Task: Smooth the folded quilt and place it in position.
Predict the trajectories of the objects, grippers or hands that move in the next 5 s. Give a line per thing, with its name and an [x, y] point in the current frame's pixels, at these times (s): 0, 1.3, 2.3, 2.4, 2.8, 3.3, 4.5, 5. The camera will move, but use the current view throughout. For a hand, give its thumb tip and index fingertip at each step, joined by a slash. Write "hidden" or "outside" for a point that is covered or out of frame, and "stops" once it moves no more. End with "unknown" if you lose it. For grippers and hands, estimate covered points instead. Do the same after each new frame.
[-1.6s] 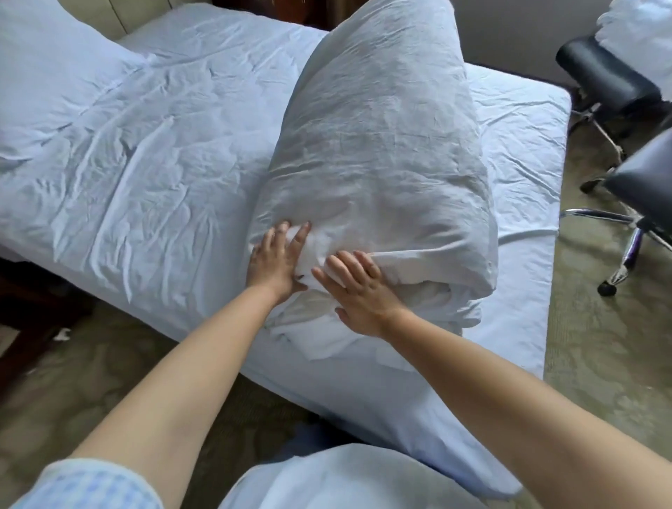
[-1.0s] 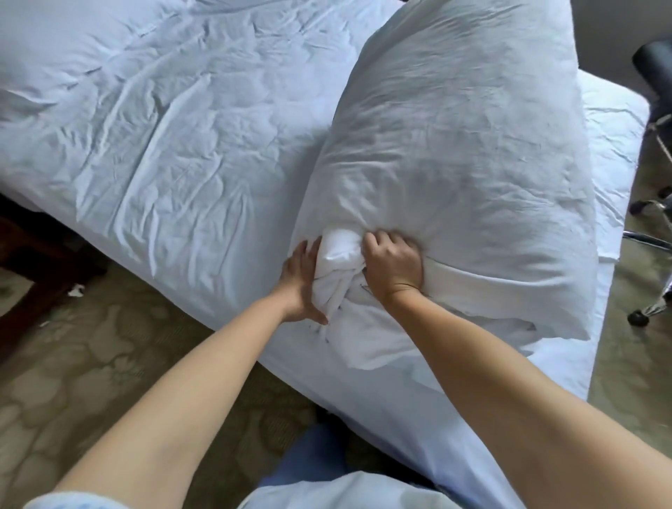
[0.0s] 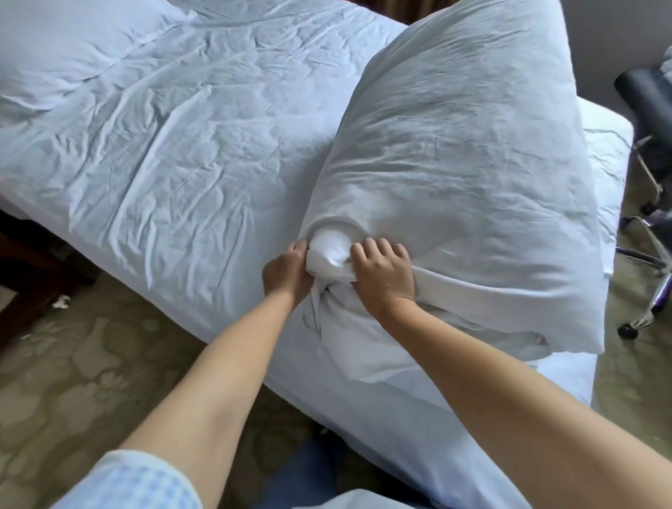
folded white quilt: [462, 189] [466, 216] [496, 214] [496, 215] [487, 219] [502, 217] [563, 218] [603, 206]
left hand: [311, 260]/[305, 246] [340, 263]/[340, 248] [410, 322]/[455, 258] [418, 333]/[455, 262] [443, 331]/[460, 244] [432, 294]/[476, 250] [524, 352]/[493, 306] [598, 315]/[564, 274]
right hand: [370, 278]/[365, 267] [359, 313]/[353, 303] [482, 331]/[477, 311] [494, 346]/[485, 327] [535, 305]/[508, 268] [551, 314]/[551, 281] [585, 369]/[556, 333] [630, 273]/[603, 249]

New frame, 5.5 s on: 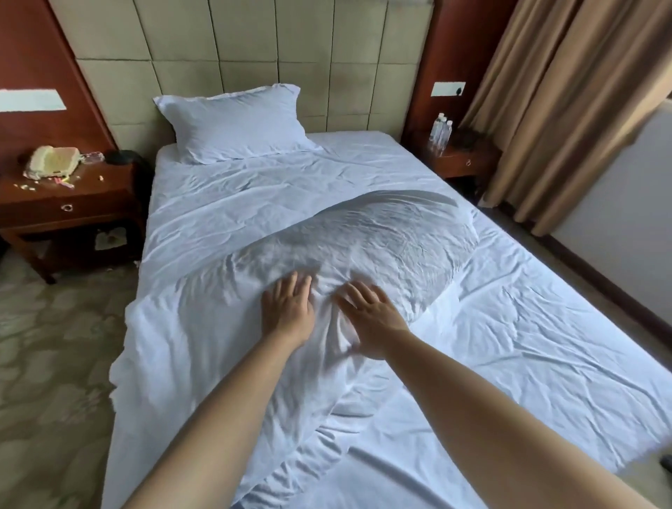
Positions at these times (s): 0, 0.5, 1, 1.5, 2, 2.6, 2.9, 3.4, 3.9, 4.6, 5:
folded white quilt: [294, 304] [316, 299] [345, 293] [320, 309] [413, 290] [373, 290] [356, 286] [341, 293] [362, 291] [352, 308] [352, 311]
left hand: [308, 292]/[306, 273] [374, 257]/[364, 240] [425, 288]/[391, 251] [398, 301]/[389, 266] [438, 242]/[432, 208] [409, 241]/[394, 225] [399, 274]/[378, 265] [384, 296]/[364, 299] [398, 298]/[378, 293] [316, 321]/[295, 301] [317, 348]/[297, 333]
right hand: [343, 345]/[332, 286] [395, 289]/[384, 247] [429, 272]/[408, 247] [430, 272]/[430, 275] [477, 203]/[472, 210] [438, 227]/[431, 229] [415, 261]/[405, 245] [399, 281]/[391, 271] [432, 287]/[422, 271] [346, 313]/[332, 287] [346, 342]/[335, 316]

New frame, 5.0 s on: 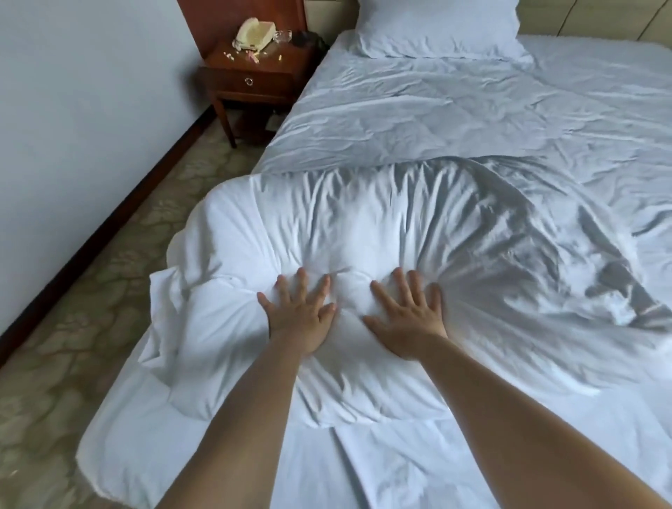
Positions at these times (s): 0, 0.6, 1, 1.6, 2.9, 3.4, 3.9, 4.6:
folded white quilt: [399, 283] [390, 288] [369, 278] [374, 281] [366, 279] [362, 275] [380, 273] [383, 266]
left hand: [332, 300]/[324, 273] [293, 266]/[288, 234] [298, 278]/[292, 251] [301, 274]/[296, 252] [404, 264]/[401, 232] [401, 273]/[400, 250] [467, 268]/[469, 238] [423, 197]/[419, 175]
right hand: [365, 314]/[375, 278] [331, 276]/[338, 237] [325, 283]/[336, 250] [325, 290]/[339, 261] [427, 280]/[442, 234] [418, 285]/[429, 253] [489, 286]/[511, 243] [451, 210]/[467, 178]

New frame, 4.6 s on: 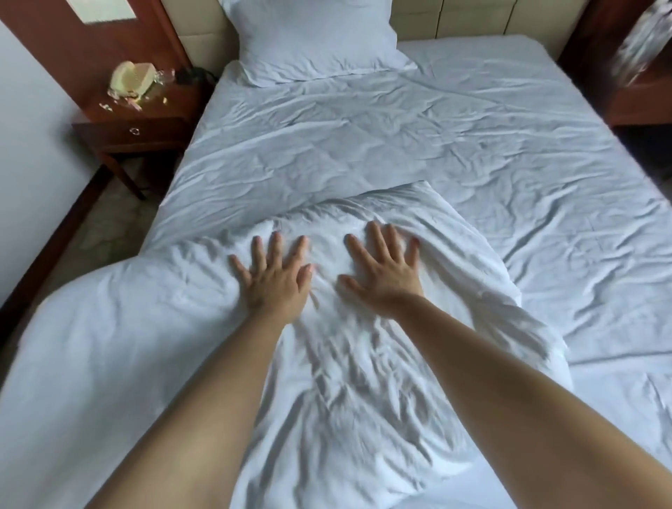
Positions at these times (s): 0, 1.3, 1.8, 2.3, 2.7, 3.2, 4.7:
folded white quilt: [278, 357] [280, 372] [225, 403] [243, 373] [209, 383] [109, 367] [87, 313]
left hand: [308, 263]/[301, 235] [187, 351]/[185, 315] [113, 365]/[130, 328] [137, 353]/[150, 319] [127, 353]/[147, 318] [53, 338]/[93, 317] [87, 284]/[98, 275]
right hand: [340, 273]/[350, 230] [220, 390]/[248, 335] [94, 404]/[140, 351] [124, 400]/[169, 355] [123, 371]/[165, 341] [29, 396]/[90, 361] [84, 316]/[87, 307]

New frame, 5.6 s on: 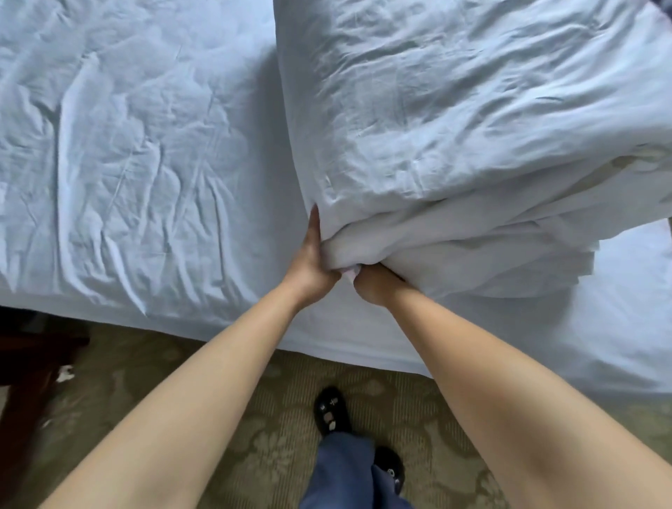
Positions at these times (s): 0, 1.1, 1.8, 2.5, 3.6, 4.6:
folded white quilt: [467, 121] [472, 104] [484, 77] [493, 71] [291, 49] [337, 89]
left hand: [355, 262]/[315, 201] [333, 216]/[344, 159] [341, 217]/[327, 194] [360, 168]/[278, 186] [189, 140]/[176, 149] [225, 84]/[190, 89]
right hand: [355, 269]/[350, 260] [377, 254]/[373, 214] [342, 191]/[353, 212] [365, 221]/[373, 138] [136, 113]/[203, 71] [199, 74]/[233, 45]

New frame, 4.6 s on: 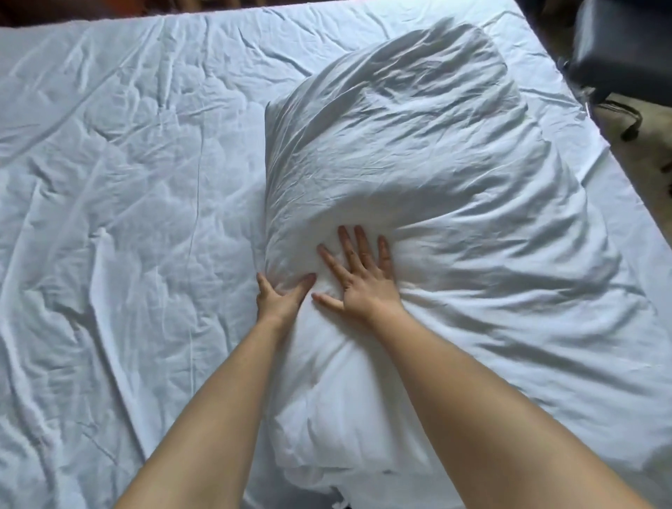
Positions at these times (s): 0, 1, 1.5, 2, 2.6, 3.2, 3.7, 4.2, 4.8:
folded white quilt: [441, 268] [334, 357] [211, 407] [224, 373] [231, 348] [125, 360] outside outside outside
left hand: [314, 274]/[259, 271] [216, 366]/[212, 365] [64, 433]/[74, 423] [73, 366]/[61, 373] [77, 336]/[85, 340] [10, 324]/[28, 318] outside outside outside
right hand: [314, 294]/[320, 241] [217, 363]/[235, 305] [77, 422]/[88, 353] [88, 393]/[102, 328] [82, 359]/[90, 301] [10, 320]/[49, 264] outside outside outside

